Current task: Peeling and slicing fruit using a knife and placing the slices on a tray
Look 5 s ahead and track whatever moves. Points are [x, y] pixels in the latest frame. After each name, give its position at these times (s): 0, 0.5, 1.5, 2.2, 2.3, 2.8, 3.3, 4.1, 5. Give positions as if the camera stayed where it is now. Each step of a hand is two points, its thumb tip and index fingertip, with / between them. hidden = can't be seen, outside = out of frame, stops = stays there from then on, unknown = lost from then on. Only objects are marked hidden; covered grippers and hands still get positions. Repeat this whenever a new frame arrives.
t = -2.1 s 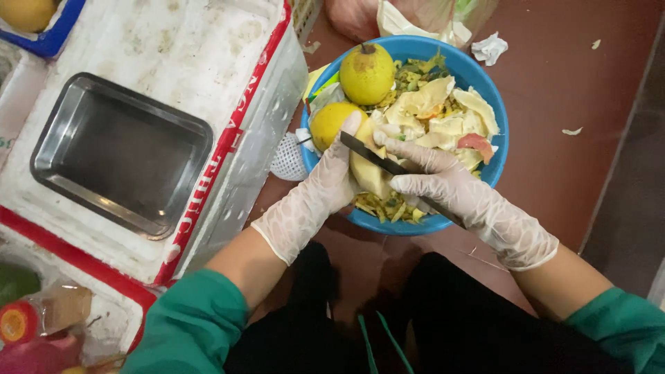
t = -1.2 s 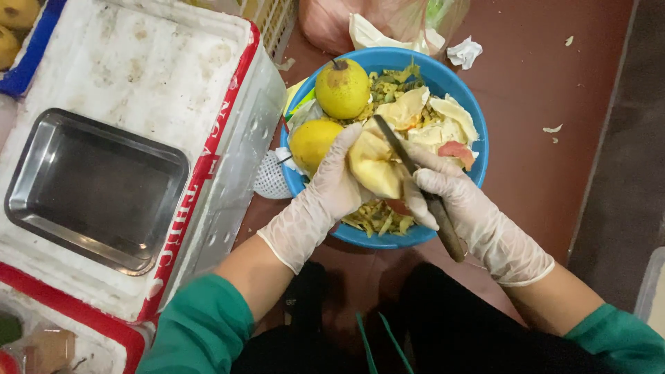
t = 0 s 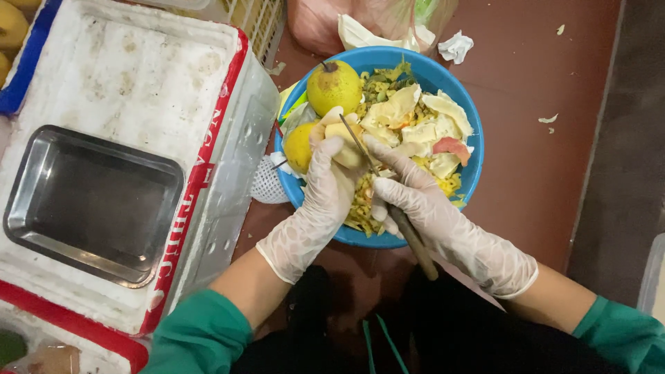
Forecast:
kitchen knife with dark blade: [389, 197] [391, 197] [381, 197] [385, 189] [409, 195] [438, 162] [472, 180] [442, 228] [443, 159]
blue plastic basin of fruit and peels: [380, 146] [380, 146] [380, 146] [380, 146] [380, 146] [380, 146] [373, 150] [364, 168] [373, 168]
peeled pear piece: [345, 145] [346, 144] [348, 149] [348, 147] [354, 144] [346, 150] [353, 188] [360, 202] [356, 144]
left hand: [338, 138]/[335, 114] [343, 143]/[335, 111] [321, 128]/[345, 116] [334, 133]/[345, 119] [326, 129]/[336, 113] [318, 132]/[330, 117] [325, 168]/[337, 157] [330, 177]/[345, 166] [312, 117]/[340, 116]
right hand: [372, 183]/[366, 145] [380, 177]/[370, 145] [369, 212]/[369, 148] [367, 181]/[364, 146] [390, 162]/[382, 135] [423, 139]/[419, 115] [452, 174]/[467, 127] [419, 223]/[442, 169] [424, 147]/[440, 102]

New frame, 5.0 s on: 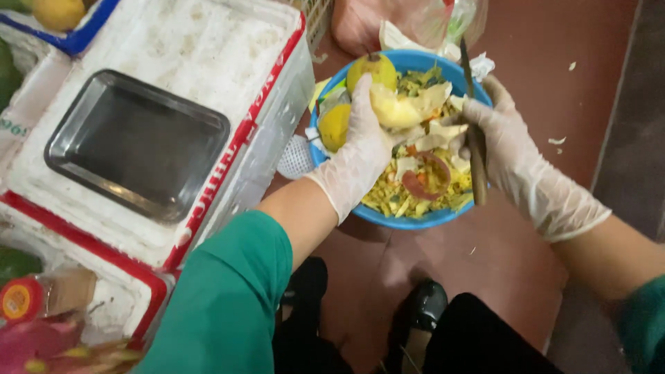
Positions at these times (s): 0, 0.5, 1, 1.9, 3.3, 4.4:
kitchen knife with dark blade: [473, 123] [505, 169] [454, 203] [446, 252] hidden [419, 232]
blue plastic basin of fruit and peels: [403, 138] [397, 144] [397, 144] [402, 139] [402, 205] [412, 205]
peeled pear piece: [395, 108] [402, 150] [383, 213] [340, 124] [344, 135] [388, 197]
left hand: [364, 73]/[383, 85] [367, 117]/[394, 119] [357, 183]/[378, 178] [297, 99]/[324, 99] [306, 115]/[334, 115] [372, 148]/[411, 172]
right hand: [460, 106]/[474, 76] [495, 161]/[514, 112] [439, 211]/[451, 158] [419, 222]/[426, 183] [416, 300]/[410, 255] [412, 238]/[413, 186]

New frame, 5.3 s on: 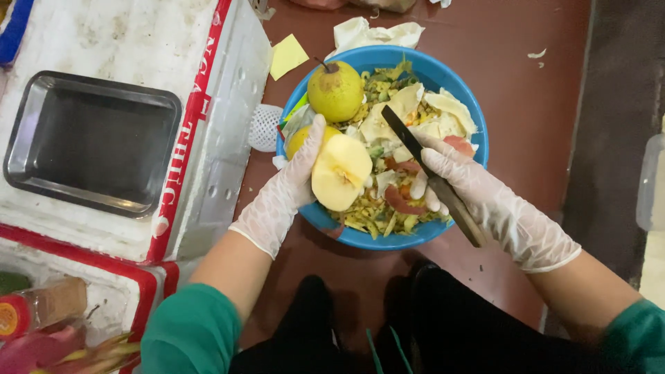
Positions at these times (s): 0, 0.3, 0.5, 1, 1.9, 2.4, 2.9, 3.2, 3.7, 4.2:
kitchen knife with dark blade: [432, 177] [378, 197] [371, 201] [372, 203] [380, 199] [406, 178] [406, 178] [364, 202] [379, 198] [378, 199]
peeled pear piece: [341, 171] [338, 169] [342, 171] [344, 176] [348, 173] [342, 167] [340, 159] [343, 165] [352, 167] [354, 169]
left hand: [328, 117]/[366, 131] [321, 128]/[347, 135] [327, 130]/[348, 143] [304, 137]/[324, 144] [334, 134]/[355, 148] [315, 130]/[343, 136] [311, 127]/[340, 138] [316, 131]/[346, 138] [326, 139]/[350, 150] [330, 144]/[346, 152]
right hand: [424, 152]/[412, 135] [368, 213]/[363, 164] [368, 216]/[355, 169] [357, 214]/[355, 169] [369, 202]/[360, 174] [401, 156]/[394, 143] [396, 168]/[388, 135] [362, 220]/[356, 156] [368, 211]/[363, 147] [362, 206]/[363, 155]

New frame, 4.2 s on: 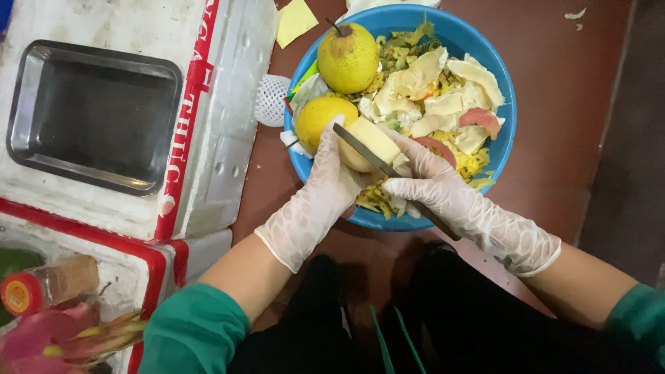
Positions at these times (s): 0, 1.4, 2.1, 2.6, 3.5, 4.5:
kitchen knife with dark blade: [395, 179] [436, 158] [447, 156] [418, 164] [423, 158] [442, 162]
peeled pear piece: [368, 145] [362, 146] [374, 134] [387, 121] [392, 120] [367, 131]
left hand: [342, 118]/[359, 128] [339, 106]/[370, 119] [356, 98]/[373, 104] [360, 102]/[376, 102] [374, 105]/[371, 104] [356, 111]/[364, 110]
right hand: [377, 187]/[378, 131] [437, 145]/[419, 137] [437, 150]/[432, 102] [404, 163]/[404, 104] [412, 156]/[405, 104] [437, 146]/[426, 140]

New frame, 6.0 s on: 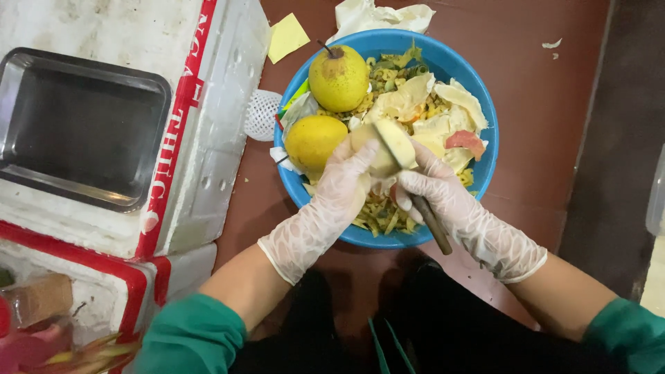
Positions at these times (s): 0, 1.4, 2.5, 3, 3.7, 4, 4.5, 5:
kitchen knife with dark blade: [410, 187] [408, 188] [423, 185] [447, 184] [408, 182] [435, 189] [443, 189] [466, 164]
peeled pear piece: [378, 149] [380, 151] [379, 163] [361, 164] [374, 180] [359, 166] [263, 108] [129, 148]
left hand: [375, 140]/[375, 128] [352, 118]/[383, 116] [368, 138]/[378, 139] [365, 136]/[382, 142] [375, 143]/[387, 149] [364, 137]/[381, 149] [255, 84]/[269, 69] [113, 125]/[124, 115]
right hand: [399, 176]/[391, 136] [399, 179]/[397, 140] [425, 158]/[409, 202] [432, 170]/[439, 121] [386, 194]/[389, 144] [434, 172]/[414, 182] [433, 177]/[428, 140] [461, 151]/[457, 115]

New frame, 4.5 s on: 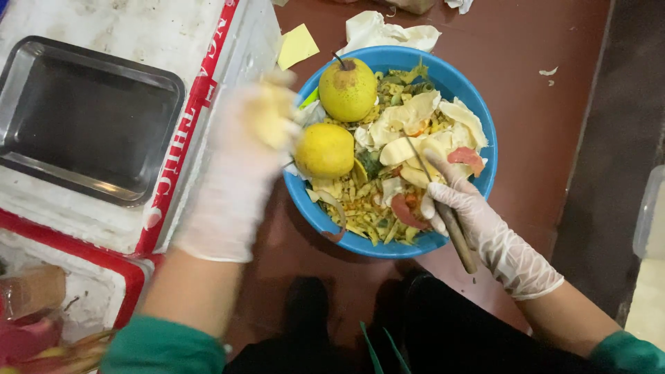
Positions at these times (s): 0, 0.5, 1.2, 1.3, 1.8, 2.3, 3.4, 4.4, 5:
kitchen knife with dark blade: [439, 202] [462, 179] [500, 165] [500, 166] [503, 161] [422, 198] [445, 219] [467, 173] [444, 174]
peeled pear piece: [272, 114] [130, 144] [133, 134] stops
pale pear slice: hidden hidden hidden hidden [422, 138] [391, 155] [321, 160] [110, 157] [110, 157]
pale pear slice: hidden hidden hidden hidden hidden hidden [396, 152] [396, 152] [409, 145]
left hand: [266, 91]/[280, 77] [115, 120]/[127, 111] [456, 146]/[449, 146] [465, 161]/[458, 158] [423, 123]/[419, 102] [385, 145]/[389, 136] [318, 147]/[320, 129] [273, 113]/[269, 125] [413, 153]/[401, 121]
right hand: [430, 190]/[426, 155] [458, 167]/[455, 133] [498, 155]/[498, 120] [500, 155]/[501, 120] [501, 161]/[508, 111] [417, 202]/[426, 137] [412, 196]/[408, 183] [460, 156]/[445, 125] [440, 158]/[432, 129]

